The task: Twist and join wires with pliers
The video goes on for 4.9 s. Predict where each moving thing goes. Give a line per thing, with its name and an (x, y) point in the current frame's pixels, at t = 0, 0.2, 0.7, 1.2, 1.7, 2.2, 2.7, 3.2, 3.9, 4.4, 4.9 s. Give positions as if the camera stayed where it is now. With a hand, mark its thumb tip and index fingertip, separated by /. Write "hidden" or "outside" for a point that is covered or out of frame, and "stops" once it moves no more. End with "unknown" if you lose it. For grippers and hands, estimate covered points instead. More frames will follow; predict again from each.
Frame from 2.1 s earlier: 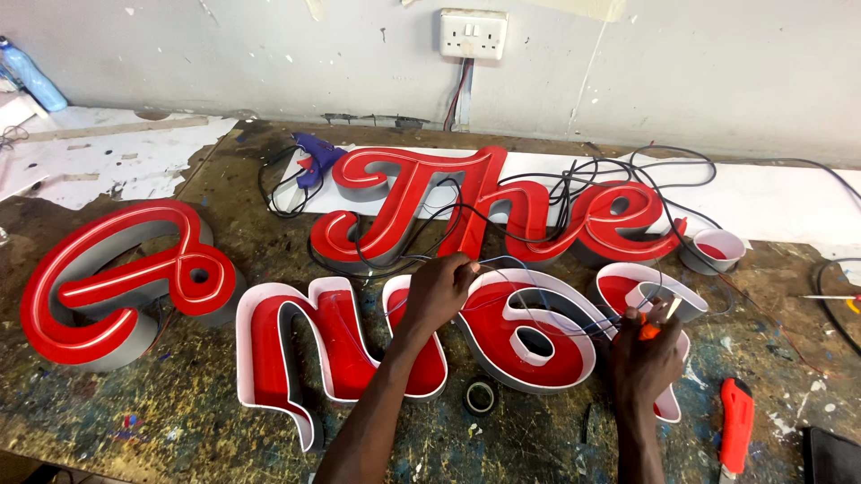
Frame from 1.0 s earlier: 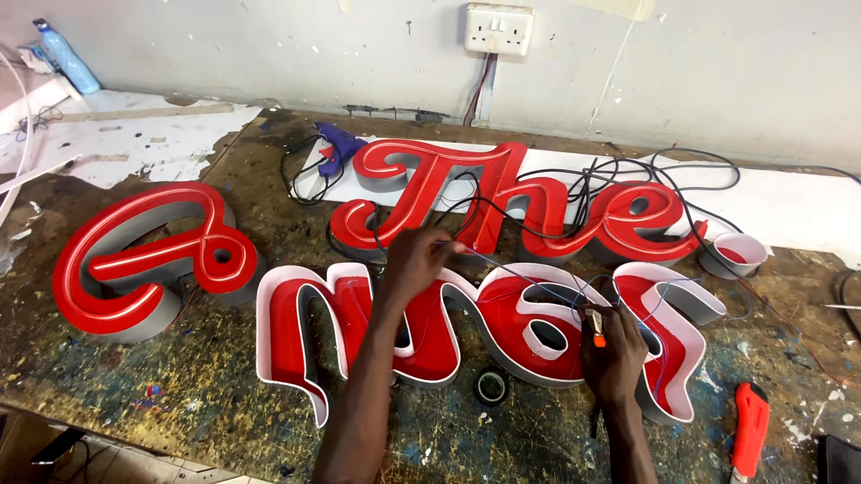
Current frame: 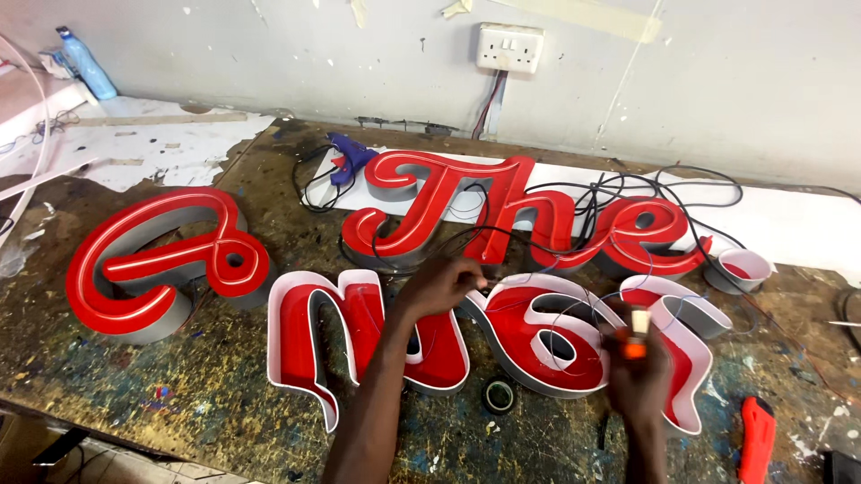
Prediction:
orange-handled pliers: (635, 343) (550, 336) (551, 334) (642, 319) (782, 294) (735, 308) (670, 330) (724, 313) (789, 295) (574, 382) (527, 399)
thin blue wire: (565, 304) (585, 303) (586, 305) (552, 280) (606, 258) (606, 287) (584, 279) (610, 293) (638, 303) (628, 313) (616, 310)
long black cable: (474, 229) (477, 229) (497, 227) (503, 230) (492, 230) (516, 229) (526, 208) (524, 222) (529, 225) (530, 228) (542, 214)
left hand: (483, 284)/(477, 293) (504, 306)/(496, 314) (481, 295)/(476, 304) (470, 267)/(473, 274) (443, 245)/(445, 248) (492, 280)/(491, 293) (503, 274)/(508, 280) (505, 294)/(507, 296) (503, 290)/(503, 299) (508, 291)/(510, 293) (513, 286)/(520, 282)
right hand: (610, 336)/(618, 306) (523, 334)/(530, 293) (527, 323)/(529, 320) (617, 306)/(626, 304) (771, 262)/(783, 280) (722, 302)/(734, 287) (654, 336)/(662, 316) (706, 318)/(710, 300) (799, 282)/(798, 273) (569, 389)/(554, 368) (530, 416)/(521, 384)

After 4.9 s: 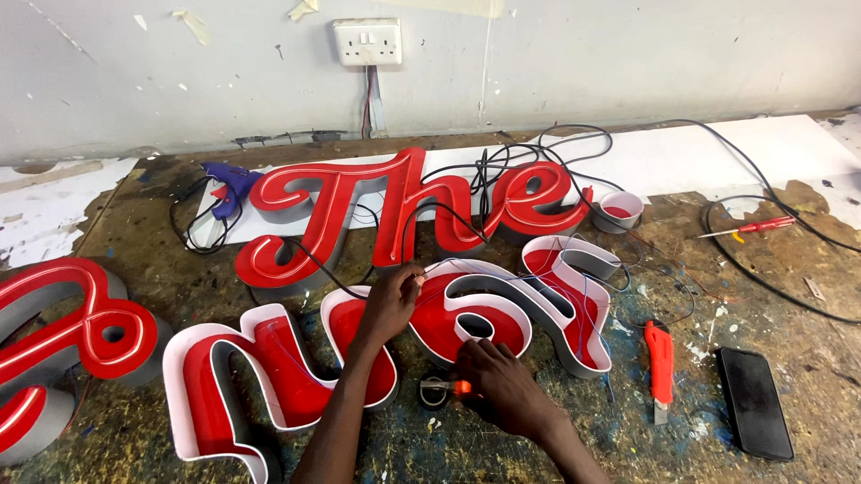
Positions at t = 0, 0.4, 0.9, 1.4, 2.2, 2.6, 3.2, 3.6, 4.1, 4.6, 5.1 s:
orange-handled pliers: (457, 387) (460, 405) stops
thin blue wire: (518, 278) (529, 279) (512, 257) (518, 262) (569, 220) (626, 180) (603, 256) (623, 270) (531, 255) (489, 246) (529, 263)
long black cable: (426, 206) (427, 202) (417, 219) (432, 198) (444, 188) stops
left hand: (420, 282)/(427, 275) (428, 280)/(435, 278) (400, 284)/(407, 278) (424, 277)/(432, 271) (533, 219)/(539, 227) (509, 219)/(515, 225) (549, 264)/(552, 269) (542, 272)/(550, 276) (483, 269)/(485, 261) (407, 239)/(411, 237) (448, 283)/(455, 279)
right hand: (463, 402)/(448, 375) (445, 309)/(439, 288) (623, 241)/(614, 239) (593, 250)/(583, 242) (621, 218)/(611, 216) (744, 138)/(729, 143) (646, 239)/(645, 209) (557, 271)/(544, 265) (580, 254)/(575, 253) (568, 263)/(561, 262) (611, 254)/(608, 256)

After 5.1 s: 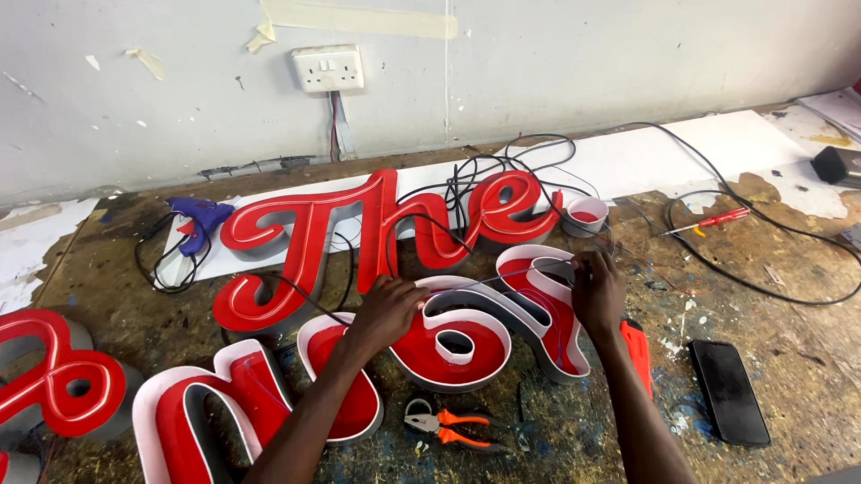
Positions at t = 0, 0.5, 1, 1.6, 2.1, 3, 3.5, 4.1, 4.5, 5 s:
thin blue wire: (500, 276) (501, 264) (530, 285) (485, 291) (497, 269) (479, 260) (481, 240) (490, 240) (498, 240) (497, 247)
long black cable: (409, 215) (409, 215) (444, 204) (451, 205) (411, 221) (380, 262) (377, 228) (383, 214) (385, 204) (383, 211)
left hand: (423, 303)/(430, 297) (426, 298)/(435, 293) (464, 283)/(477, 284) (462, 290)/(460, 291) (480, 305)/(469, 288) (426, 260)/(440, 257) (412, 240)/(428, 234) (418, 220)/(433, 219) stops
right hand: (578, 260)/(575, 262) (576, 275)/(576, 275) (582, 288)/(588, 268) (494, 291)/(496, 289) (477, 276)/(472, 276) (498, 259)/(490, 255) (462, 247)/(451, 253) (472, 245)/(461, 250) (474, 252)/(463, 259) (475, 263)/(463, 272)

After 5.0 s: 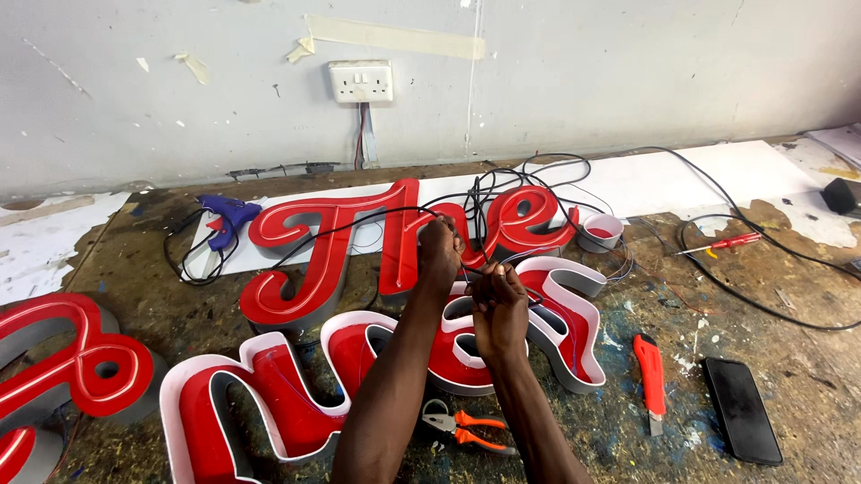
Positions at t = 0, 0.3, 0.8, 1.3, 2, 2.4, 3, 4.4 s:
thin blue wire: (518, 254) (520, 259) (522, 264) (515, 277) (488, 293) (501, 292) (518, 261) (497, 271)
long black cable: (420, 210) (419, 212) (419, 210) (403, 206) (367, 202) (410, 248) (398, 301) (411, 293)
left hand: (440, 220)/(455, 221) (438, 221)/(452, 222) (436, 219)/(452, 220) (421, 218)/(431, 217) (381, 216)/(397, 222) (451, 310)/(475, 276) (490, 347)/(498, 346) (462, 304)/(477, 297)
right hand: (500, 265)/(488, 273) (498, 269)/(486, 276) (500, 278)/(489, 284) (487, 295)/(475, 303) (455, 319)/(446, 334) (498, 305)/(491, 305) (555, 282)/(549, 270) (494, 295)/(484, 284)

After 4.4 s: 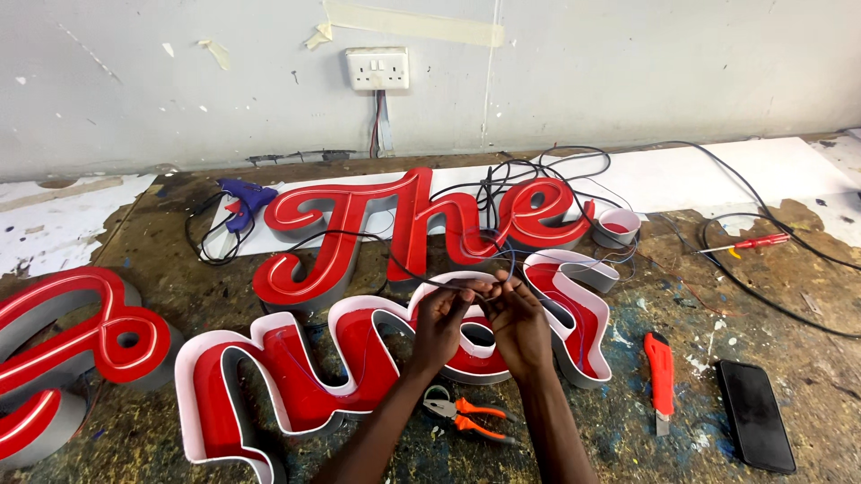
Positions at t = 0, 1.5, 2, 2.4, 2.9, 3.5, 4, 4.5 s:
thin blue wire: (511, 261) (505, 252) (506, 257) (514, 261) (570, 298) (545, 263) (533, 259) (541, 299)
long black cable: (424, 280) (430, 207) (413, 195) (433, 252) (450, 276) (466, 254) (472, 236) (467, 260)
left hand: (474, 292)/(490, 286) (443, 228)/(458, 231) (416, 218)/(427, 217) (398, 206)/(424, 204) (503, 301)/(508, 307) (501, 271)/(512, 267) (527, 257)/(532, 283) (525, 298)/(518, 323)
right hand: (508, 286)/(498, 274) (491, 263)/(481, 267) (491, 295)/(479, 300) (510, 288)/(506, 292) (623, 261)/(618, 233) (549, 275)/(542, 259) (548, 239)/(539, 227) (574, 245)/(567, 235)

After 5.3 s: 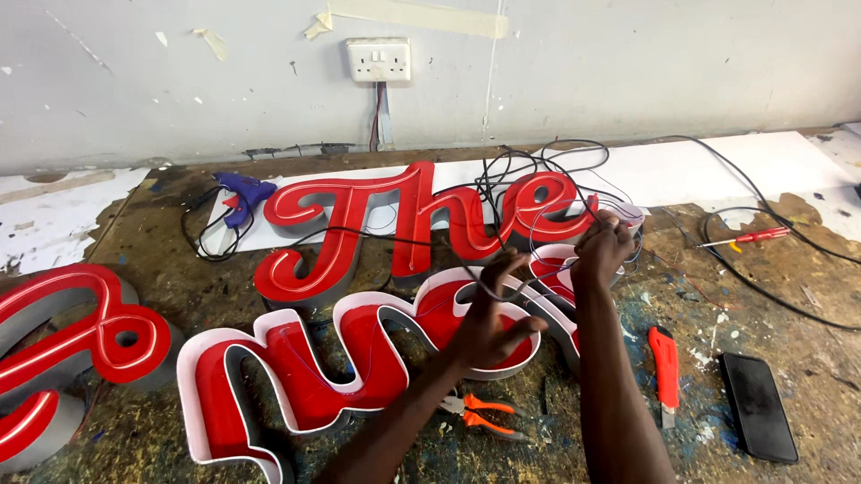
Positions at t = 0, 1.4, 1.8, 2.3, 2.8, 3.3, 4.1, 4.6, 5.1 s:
thin blue wire: (558, 266) (520, 236) (515, 241) (511, 245) (506, 251) (507, 253) (510, 259) stops
long black cable: (457, 261) (434, 214) (428, 211) (425, 210) (413, 219) (412, 214) (409, 220) stops
left hand: (545, 325)/(522, 257) (460, 224)/(481, 227) (448, 224)/(466, 230) (443, 223)/(463, 228) (431, 232)/(446, 234) stops
right hand: (616, 221)/(599, 213) (509, 255)/(498, 258) (505, 263)/(493, 266) (503, 266)/(490, 271) (489, 281)/(475, 284) (489, 287)/(475, 294) (491, 296)/(476, 303) (490, 301)/(477, 306) (493, 304)/(479, 318)

